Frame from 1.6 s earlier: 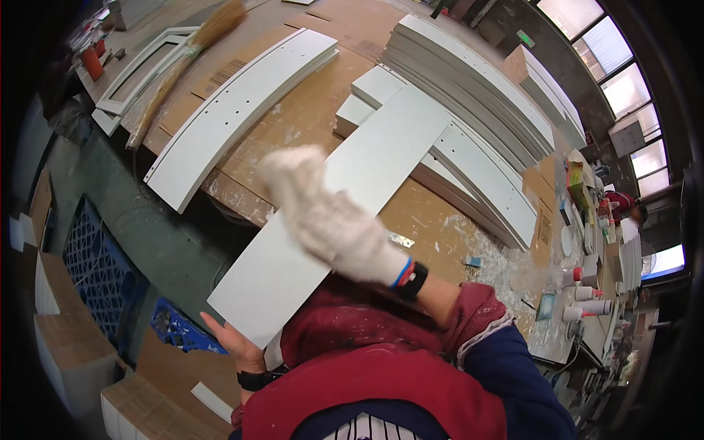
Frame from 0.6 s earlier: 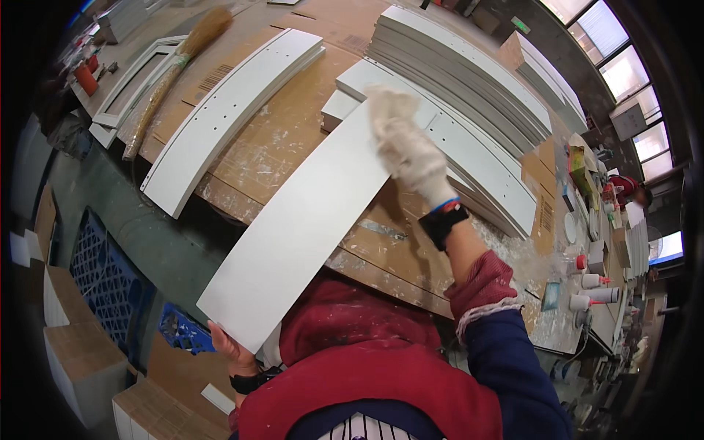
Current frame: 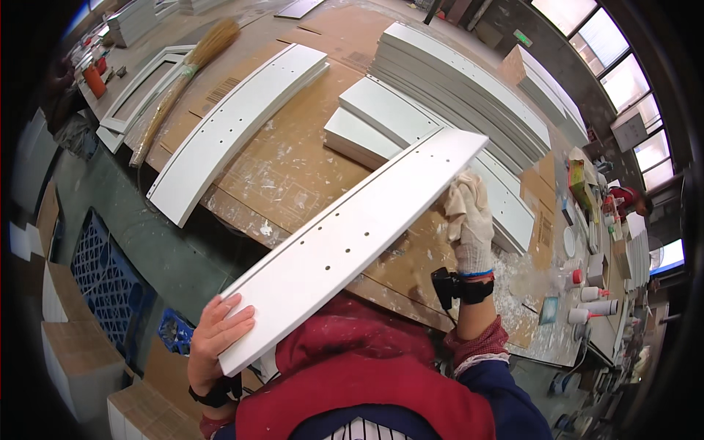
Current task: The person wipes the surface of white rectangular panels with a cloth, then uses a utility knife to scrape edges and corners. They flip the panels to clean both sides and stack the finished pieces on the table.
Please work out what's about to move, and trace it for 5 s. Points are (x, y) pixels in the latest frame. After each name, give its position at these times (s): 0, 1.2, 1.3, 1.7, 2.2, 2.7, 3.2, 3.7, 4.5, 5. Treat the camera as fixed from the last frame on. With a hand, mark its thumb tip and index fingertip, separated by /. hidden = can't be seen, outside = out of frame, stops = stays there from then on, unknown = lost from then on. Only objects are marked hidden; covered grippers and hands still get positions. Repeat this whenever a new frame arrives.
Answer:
white grooved panel with holes: (352, 233) (344, 219) (342, 218) (348, 230) (349, 234) (352, 235) (353, 232) (358, 232) (342, 229) (243, 142)
beige cloth: (462, 192) (394, 236) (391, 236) (443, 225) (441, 122) (226, 285) (410, 103) (213, 307) (486, 145) (494, 162)
left hand: (252, 341)/(252, 322) (216, 326)/(201, 299) (216, 314)/(216, 287) (253, 305)/(258, 283) (246, 301)/(265, 287) (224, 300)/(229, 264) (217, 312)/(248, 286) (247, 310)/(270, 288) (233, 315)/(250, 292) (161, 241)/(176, 213)
right hand: (465, 183)/(463, 172) (392, 229)/(380, 229) (387, 236)/(377, 236) (479, 236)/(473, 221) (435, 148)/(436, 126) (259, 335)/(242, 322) (415, 138)/(418, 124) (272, 349)/(244, 341) (500, 145)/(497, 146) (499, 161)/(497, 158)

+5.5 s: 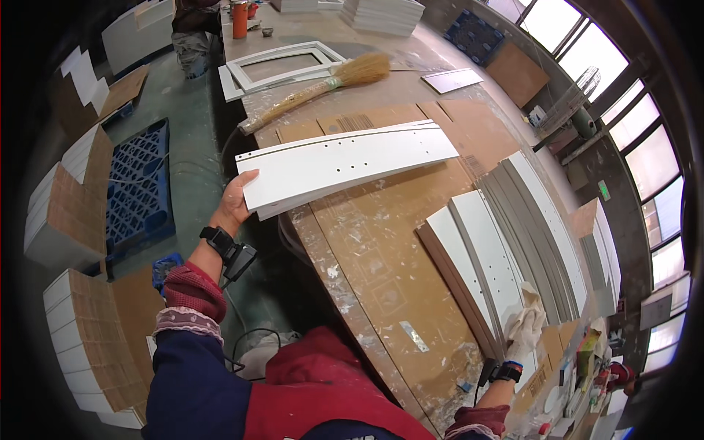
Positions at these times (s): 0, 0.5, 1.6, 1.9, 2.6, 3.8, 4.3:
white grooved panel with holes: (495, 264) (495, 264) (513, 282) (483, 294) (497, 270) (451, 331) (445, 330)
beige cloth: (530, 308) (525, 304) (520, 299) (511, 298) (524, 286) (464, 300) (453, 297)
left hand: (255, 170)/(270, 167) (250, 164)/(254, 167) (416, 208)/(411, 197) (380, 242)/(373, 238) (422, 216)/(415, 215) (383, 335)/(397, 319) (383, 327)/(395, 311)
right hand: (531, 313)/(534, 306) (525, 313)/(533, 304) (510, 318)/(526, 308) (503, 319)/(517, 305) (521, 303)/(533, 293) (487, 321)/(495, 307) (472, 322)/(479, 298)

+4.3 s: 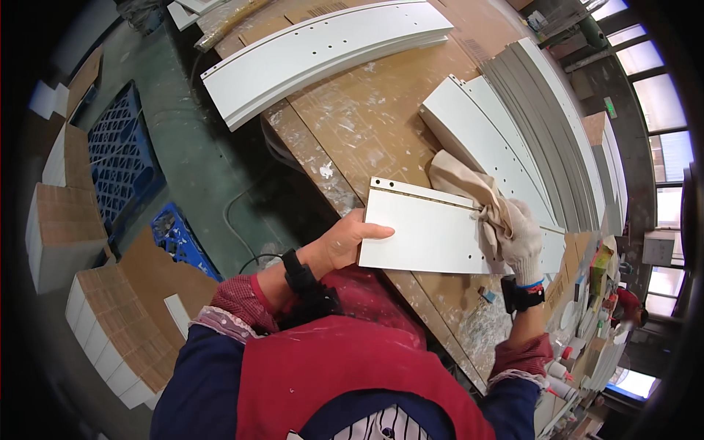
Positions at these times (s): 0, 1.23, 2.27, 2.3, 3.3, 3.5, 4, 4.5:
white grooved panel with holes: (468, 233) (475, 248) (434, 215) (433, 214) (434, 209) (431, 211) (434, 213) (440, 215)
beige cloth: (471, 192) (355, 161) (512, 172) (532, 170) (566, 207) (530, 168) (544, 166) (538, 173)
left hand: (394, 233)/(405, 212) (388, 236)/(396, 215) (326, 226)/(331, 196) (325, 227)/(330, 195) (317, 226)/(322, 194) (316, 227)/(320, 193) (324, 229)/(327, 196) (334, 229)/(342, 202)
right hand: (494, 223)/(500, 194) (392, 191)/(384, 179) (489, 208)/(503, 184) (502, 202)/(517, 181) (538, 215)/(548, 209) (493, 200)/(507, 175) (525, 182)/(529, 174) (519, 182)/(525, 166)

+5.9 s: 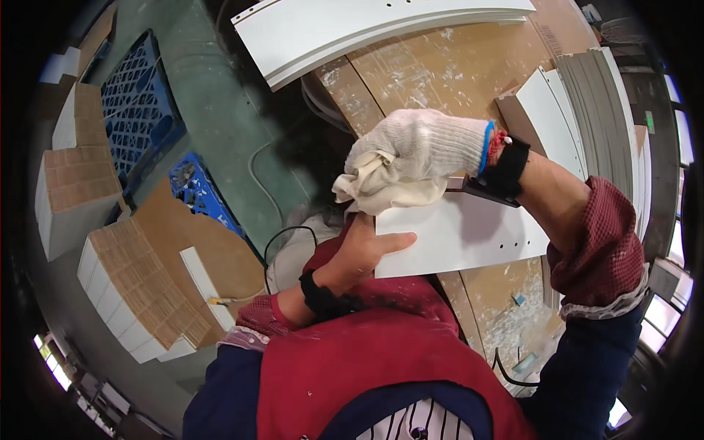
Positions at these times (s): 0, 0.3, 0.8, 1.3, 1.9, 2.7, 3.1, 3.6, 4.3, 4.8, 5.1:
white grooved panel with holes: (500, 228) (501, 226) (507, 228) (509, 194) (523, 196) (538, 215) (534, 213) (532, 215) (534, 221) stops
beige cloth: (380, 185) (442, 181) (365, 75) (600, 221) (589, 232) stops
metal utility knife blade: (492, 254) (492, 254) (492, 254) (492, 254) (475, 263) (452, 273) (506, 289) (530, 224) (503, 228) (527, 182) (467, 201)
left hand: (415, 238)/(421, 197) (415, 239)/(421, 202) (413, 236)/(421, 206) (394, 223)/(397, 192) (421, 260)/(431, 227) (441, 265)/(452, 233) (439, 265)/(451, 231) (442, 275)/(455, 240) (443, 275)/(456, 240) (445, 276)/(457, 237) (450, 280)/(462, 235)
right hand: (379, 185)/(370, 172) (447, 201)/(426, 174) (420, 81)/(414, 74) (593, 239)/(611, 226) (467, 270)/(499, 248) (454, 271)/(463, 265) (503, 298)/(504, 288) (532, 236)/(529, 214) (503, 234)/(507, 199) (521, 199)/(530, 182) (469, 220)/(479, 194)

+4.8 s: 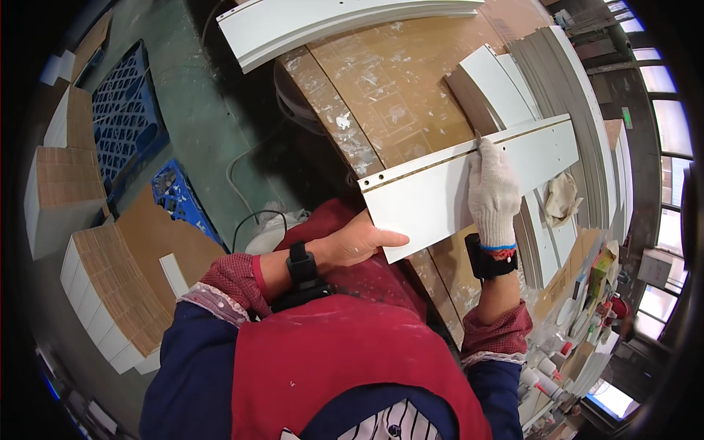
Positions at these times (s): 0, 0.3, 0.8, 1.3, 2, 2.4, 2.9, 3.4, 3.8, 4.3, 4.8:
white grooved panel with holes: (484, 179) (488, 176) (490, 171) (492, 168) (490, 171) (492, 169) (493, 170) (494, 167) (490, 171) (487, 168) (492, 161)
metal utility knife blade: (479, 141) (416, 158) hidden hidden hidden (346, 185) (446, 157) (513, 141) (546, 134) hidden hidden
left hand: (406, 239)/(416, 203) (412, 243)/(420, 200) (398, 251)/(408, 219) (417, 245)/(421, 209) (409, 249)/(418, 210) (414, 245)/(418, 209) (412, 251)/(420, 214) (398, 250)/(414, 220) (400, 236)/(411, 214) (396, 240)/(407, 219) (392, 235)/(398, 212)
right hand: (475, 158)/(483, 142) (421, 177)/(427, 151) (369, 221)/(358, 189) (385, 207)/(379, 177) (386, 209)/(372, 181) (375, 212)/(362, 181) (376, 222)/(363, 196) (385, 215)/(375, 190) (543, 138)/(546, 137) (412, 184)/(412, 173) (464, 148)/(466, 142)

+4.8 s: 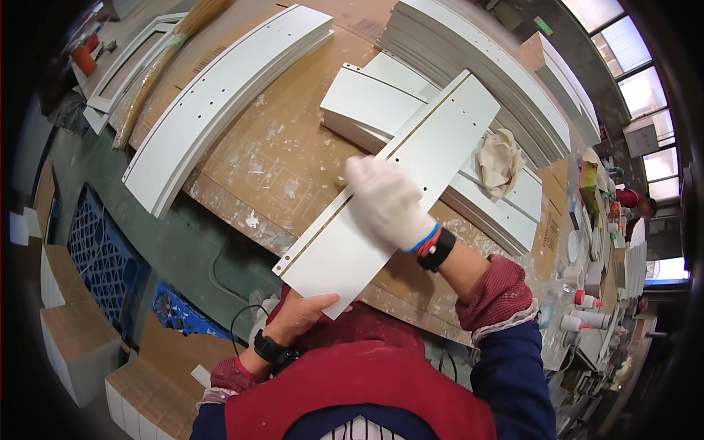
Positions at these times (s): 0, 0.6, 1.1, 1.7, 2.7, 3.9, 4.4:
white grooved panel with holes: (401, 176) (379, 188) (363, 221) (358, 222) (376, 198) (349, 196) (331, 217)
metal utility knife blade: hidden (337, 166) (453, 87) (464, 92) (366, 263) (400, 207) (502, 134)
left hand: (336, 295)/(339, 268) (310, 308)/(316, 279) (287, 322)/(287, 293) (287, 322)/(287, 292) (282, 283)/(304, 262) (245, 291)/(258, 273) (239, 300)/(245, 281)
right hand: (360, 186)/(359, 180) (356, 180)/(350, 166) (460, 95)/(460, 90) (470, 109)/(472, 101) (375, 283)/(369, 274) (408, 223)/(413, 217) (501, 145)/(505, 144)

